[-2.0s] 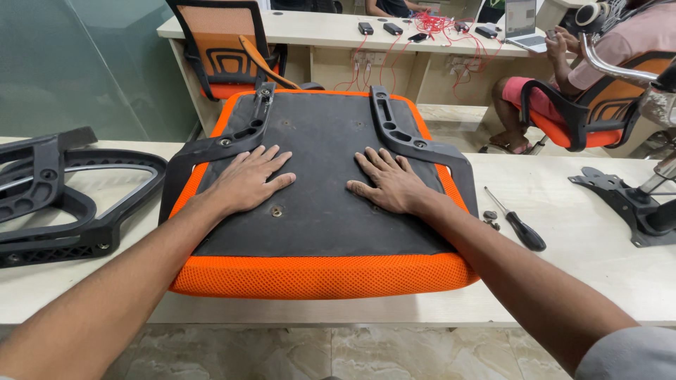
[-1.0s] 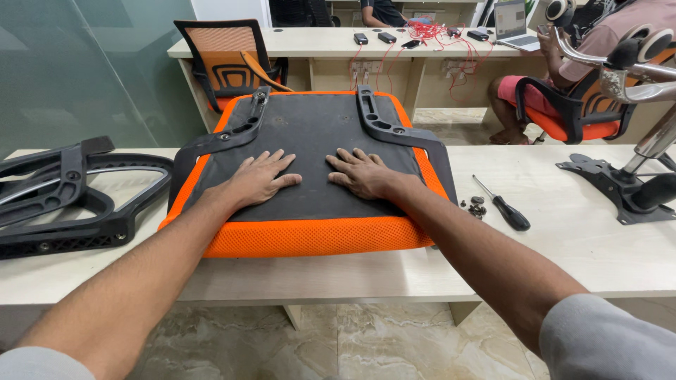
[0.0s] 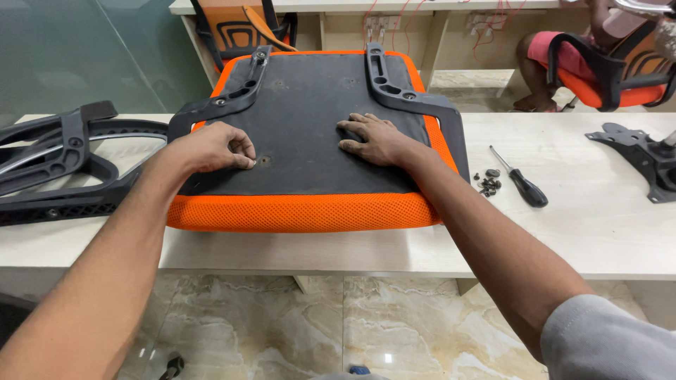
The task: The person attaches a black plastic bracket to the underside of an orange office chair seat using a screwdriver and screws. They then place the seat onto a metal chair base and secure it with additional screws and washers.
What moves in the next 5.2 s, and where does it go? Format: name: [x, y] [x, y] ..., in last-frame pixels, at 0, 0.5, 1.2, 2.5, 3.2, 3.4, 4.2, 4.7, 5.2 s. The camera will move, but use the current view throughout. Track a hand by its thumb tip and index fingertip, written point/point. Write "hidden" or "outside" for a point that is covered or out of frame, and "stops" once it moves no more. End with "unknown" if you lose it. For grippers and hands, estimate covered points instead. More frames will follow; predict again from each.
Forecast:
left hand: [251, 167]/[250, 160] [273, 146]/[269, 138] [514, 108]/[501, 94] [482, 232]/[474, 240] [319, 297]/[318, 293] [321, 287]/[321, 283] [552, 217]/[548, 213] [652, 178]/[641, 176] outside
right hand: [343, 145]/[342, 125] [335, 127]/[332, 115] [508, 103]/[501, 104] [486, 206]/[484, 206] [332, 286]/[336, 265] [351, 273]/[351, 261] [574, 198]/[572, 193] outside outside

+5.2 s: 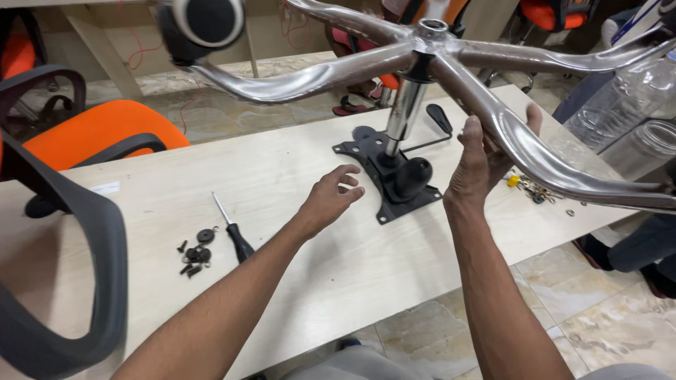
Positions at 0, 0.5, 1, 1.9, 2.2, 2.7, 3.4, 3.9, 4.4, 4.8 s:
chrome chair base with black mounting plate: [410, 100] [408, 105] [402, 88] [382, 106] [374, 114] [382, 113] [379, 113] [391, 114] [384, 123] [362, 105]
left hand: [362, 192]/[357, 173] [455, 213]/[440, 182] [424, 214]/[406, 199] [384, 226]/[365, 198] [396, 212]/[370, 188] [387, 223]/[370, 196] [395, 225]/[368, 194] [372, 210]/[367, 201] [373, 216]/[368, 206] [362, 214]/[360, 210]
right hand: [470, 128]/[525, 115] [469, 125]/[495, 109] [384, 151]/[425, 107] [391, 163]/[388, 124] [356, 163]/[350, 127] [342, 158]/[337, 113] [372, 147]/[390, 98] [393, 130]/[401, 124] [392, 141]/[396, 137] [372, 138]/[377, 131]

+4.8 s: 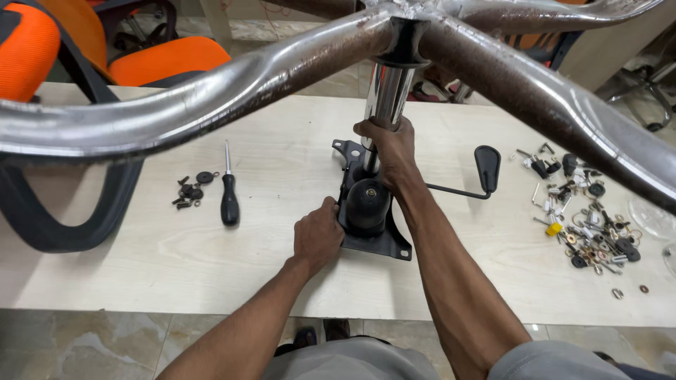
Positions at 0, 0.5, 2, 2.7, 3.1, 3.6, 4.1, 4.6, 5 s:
chrome chair base with black mounting plate: [389, 90] outside outside outside outside outside outside outside outside
left hand: [333, 217]/[334, 212] [142, 184]/[154, 187] outside outside outside outside outside outside outside
right hand: [356, 130]/[369, 124] [81, 26]/[109, 30] outside outside outside outside outside outside outside

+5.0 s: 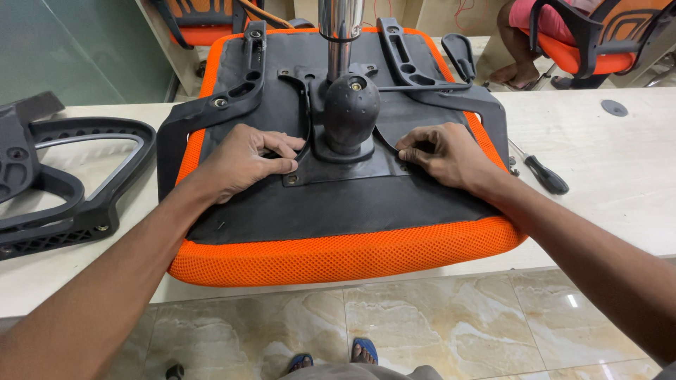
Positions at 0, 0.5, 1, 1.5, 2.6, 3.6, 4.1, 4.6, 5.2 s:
left hand: [293, 167]/[296, 166] [292, 170]/[297, 165] [292, 163]/[296, 160] [299, 91]/[297, 87] [313, 90]/[308, 77] [304, 86]/[306, 81] stops
right hand: [401, 155]/[398, 147] [402, 158]/[399, 149] [401, 146]/[399, 144] [315, 71]/[325, 78] [319, 71]/[329, 80] [376, 93]/[373, 90] stops

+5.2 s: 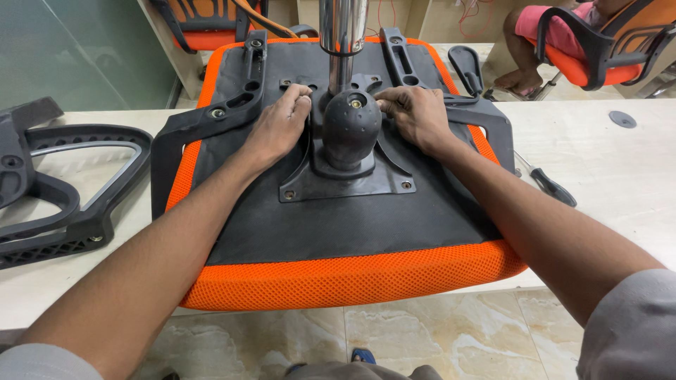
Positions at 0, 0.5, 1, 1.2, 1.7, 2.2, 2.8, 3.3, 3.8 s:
chrome chair base with black mounting plate: [341, 47] [340, 46] [342, 35] [347, 39] [354, 64] stops
left hand: [304, 99]/[306, 97] [305, 98]/[305, 95] [307, 94]/[309, 88] [309, 94]/[311, 89] [383, 51]/[374, 51] [592, 175]/[581, 167] [608, 230]/[599, 225] [583, 215]/[571, 211] [609, 214]/[600, 210]
right hand: [377, 105]/[373, 100] [376, 104]/[374, 100] [381, 104]/[378, 96] [394, 111]/[390, 92] [431, 120]/[422, 124] [539, 171]/[522, 172] [548, 200]/[541, 185] [540, 200]/[531, 187] [553, 182]/[549, 179]

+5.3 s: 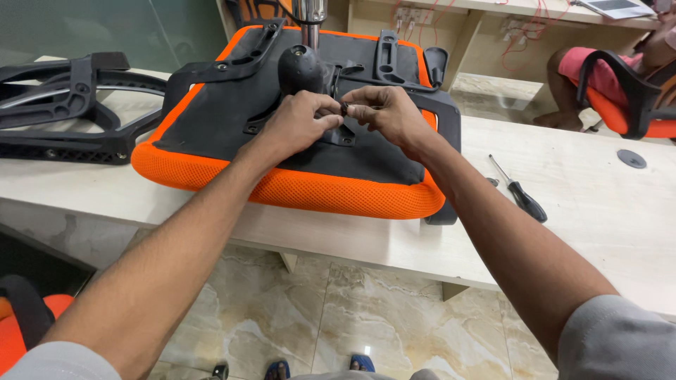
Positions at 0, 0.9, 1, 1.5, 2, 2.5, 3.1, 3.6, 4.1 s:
small black screw: [344, 109] [344, 137] [344, 139] [345, 132] [336, 131] stops
left hand: [339, 124]/[339, 111] [324, 141]/[337, 127] [324, 141]/[337, 126] [323, 138]/[335, 127] [323, 134]/[335, 125] [325, 129]/[337, 121] [327, 127]/[336, 121] stops
right hand: [347, 111]/[343, 106] [346, 142]/[360, 138] [347, 142]/[358, 137] [347, 133]/[346, 129] [340, 132]/[344, 127] [336, 139]/[350, 126] [338, 136]/[356, 130] [338, 140]/[362, 136] [340, 140]/[360, 134]

